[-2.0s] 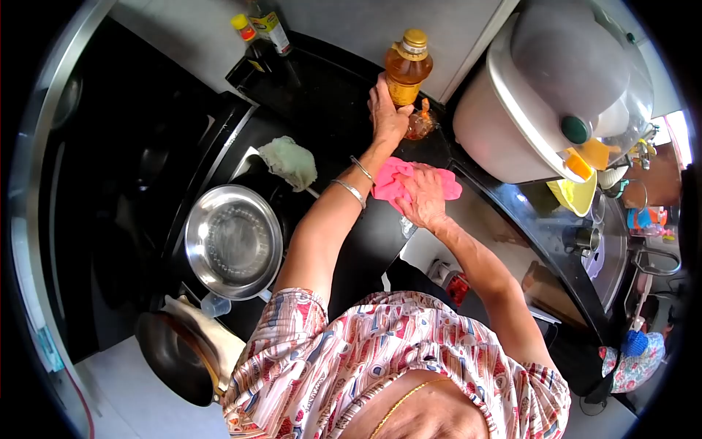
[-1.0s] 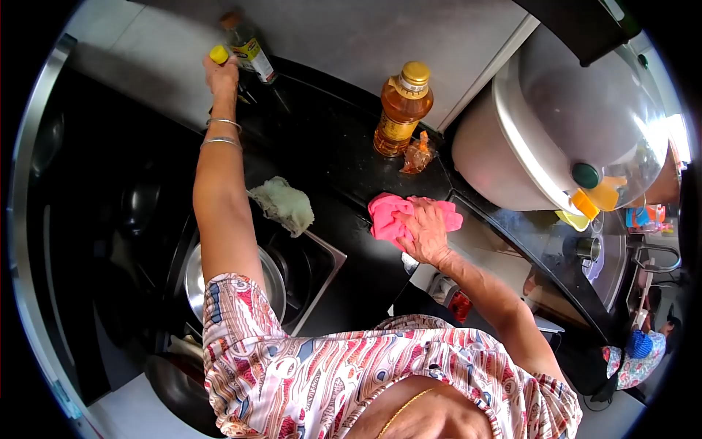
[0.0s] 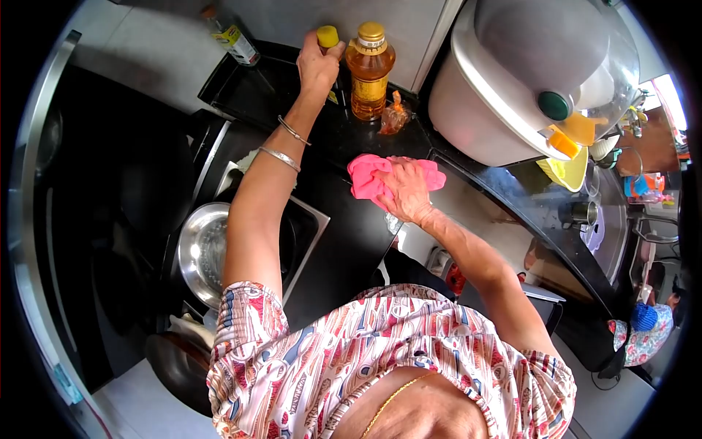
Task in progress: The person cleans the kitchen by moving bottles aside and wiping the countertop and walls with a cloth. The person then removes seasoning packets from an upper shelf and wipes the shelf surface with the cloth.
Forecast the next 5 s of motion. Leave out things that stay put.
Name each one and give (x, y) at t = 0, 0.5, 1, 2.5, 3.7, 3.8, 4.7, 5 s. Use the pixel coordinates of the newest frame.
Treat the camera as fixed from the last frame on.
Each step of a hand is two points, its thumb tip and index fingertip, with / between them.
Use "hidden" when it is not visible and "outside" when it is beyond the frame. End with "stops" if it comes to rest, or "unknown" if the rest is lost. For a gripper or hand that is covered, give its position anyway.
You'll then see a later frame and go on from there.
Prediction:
pink cloth: (389, 177) (386, 177) (387, 175) (390, 177) (442, 236) (441, 239) (366, 221) (289, 163)
clear bottle with orange cap: (234, 40) (234, 40) (234, 40) (284, 110) (417, 120) (419, 118) (415, 103) (415, 103)
left hand: (343, 44)/(325, 35) (331, 60)/(313, 38) (219, 20)/(187, 25) (257, 71)/(249, 68) (428, 84)/(410, 69) (430, 79)/(413, 65) (226, 156)/(216, 138) (160, 193)/(151, 178)
right hand: (380, 196)/(377, 174) (380, 197)/(376, 173) (382, 197)/(376, 172) (381, 195)/(378, 173) (449, 229)/(443, 224) (447, 233)/(442, 228) (385, 197)/(358, 194) (297, 124)/(279, 123)

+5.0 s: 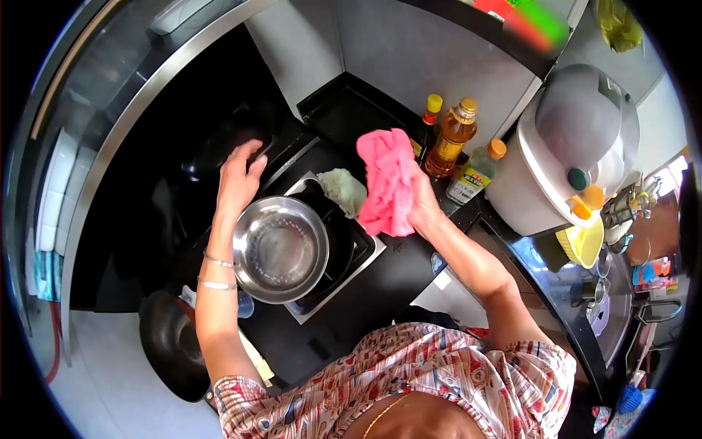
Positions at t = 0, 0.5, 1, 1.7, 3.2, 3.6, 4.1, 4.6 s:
pink cloth: (386, 181) (353, 129) (311, 41) (306, 72) (295, 20) (326, 29) (335, 78) (300, 18)
left hand: (264, 159)/(260, 144) (304, 178)/(306, 159) (305, 190)/(314, 154) stops
right hand: (405, 154)/(387, 149) (357, 104)/(351, 105) (306, 25)/(309, 18) (306, 84)/(294, 69) (288, 8)/outside (325, 24)/(327, 16) (331, 67)/(329, 66) (276, 7)/(275, 5)

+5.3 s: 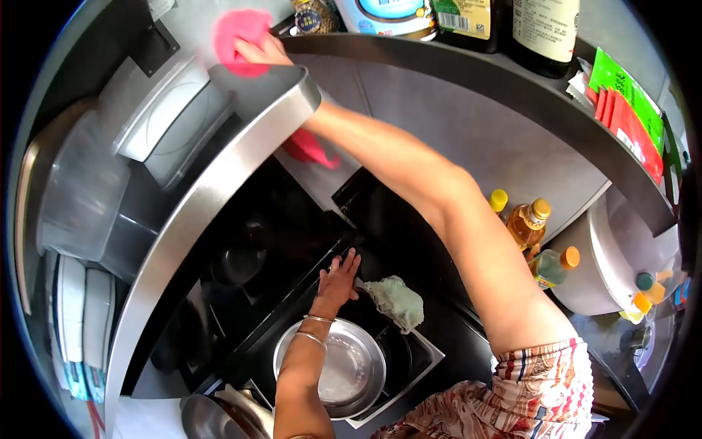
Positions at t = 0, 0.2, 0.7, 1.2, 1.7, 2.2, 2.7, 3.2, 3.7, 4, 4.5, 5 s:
pink cloth: (248, 48) (245, 69) (351, 189) (288, 153) (337, 200) (350, 194) (371, 185) (358, 201) (364, 192) (364, 152) (369, 159) (396, 169)
right hand: (245, 71)/(228, 50) (234, 73)/(226, 63) (362, 196)/(346, 187) (285, 155)/(265, 135) (343, 206)/(327, 198) (354, 189)/(350, 183) (368, 166)/(377, 154) (357, 191)/(358, 178) (362, 174)/(368, 165) (359, 129)/(371, 105) (350, 133)/(355, 127) (407, 175)/(406, 169)

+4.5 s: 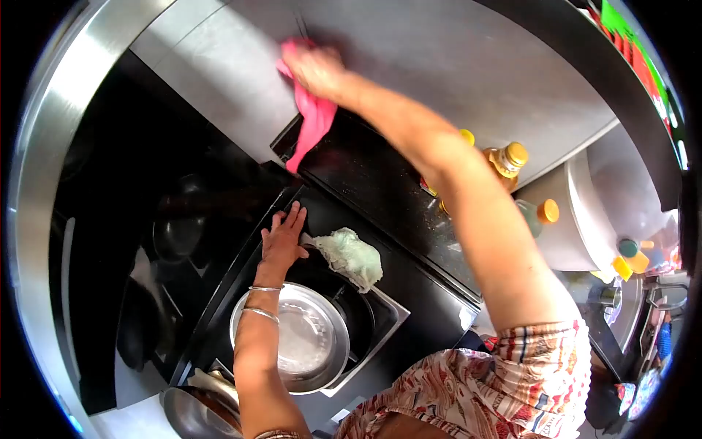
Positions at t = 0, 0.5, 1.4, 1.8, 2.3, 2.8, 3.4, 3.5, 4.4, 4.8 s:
pink cloth: (309, 99) (341, 109) (337, 133) (330, 135) (314, 156) (329, 141) (301, 148) (312, 147) (355, 147) (335, 141)
right hand: (286, 70)/(293, 64) (355, 116)/(354, 110) (316, 142)/(332, 107) (306, 144)/(313, 138) (301, 169)/(293, 157) (314, 156)/(303, 140) (283, 148)/(272, 139) (293, 140)/(279, 132) (339, 134)/(341, 129) (315, 143)/(318, 117)

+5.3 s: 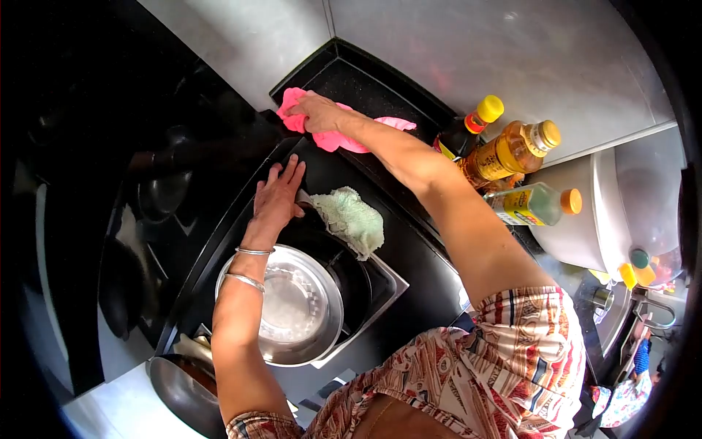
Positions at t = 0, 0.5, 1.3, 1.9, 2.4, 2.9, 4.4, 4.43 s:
pink cloth: (324, 123) (341, 130) (312, 110) (365, 107) (317, 62) (354, 72) outside outside
right hand: (302, 123)/(283, 115) (325, 144)/(306, 132) (308, 126)/(293, 117) (343, 121)/(357, 113) (309, 61)/(312, 47) (365, 79)/(369, 75) (184, 23)/(148, 15) (200, 35)/(167, 28)

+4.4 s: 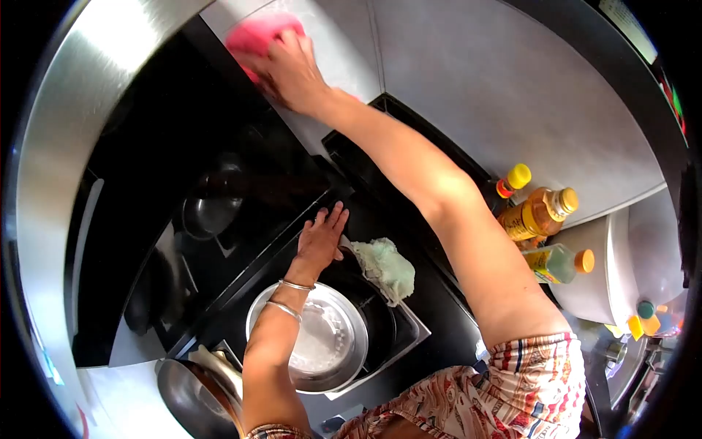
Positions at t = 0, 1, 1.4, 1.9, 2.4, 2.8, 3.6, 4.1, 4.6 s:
pink cloth: (263, 37) (358, 39) (367, 110) (346, 135) (371, 142) (352, 161) (393, 179) (426, 253) (474, 298)
left hand: (336, 256)/(345, 211) (335, 257)/(345, 211) (335, 259)/(346, 214) (334, 259)/(345, 212) (335, 259)/(346, 212) (335, 257)/(347, 211) (332, 258)/(346, 211) (332, 257)/(347, 212) (443, 281)/(445, 256)
right hand: (268, 80)/(239, 67) (349, 33)/(350, 4) (364, 113)/(362, 98) (343, 146)/(328, 132) (371, 134)/(365, 130) (343, 173)/(331, 163) (387, 191)/(392, 167) (434, 264)/(433, 241) (464, 317)/(476, 269)

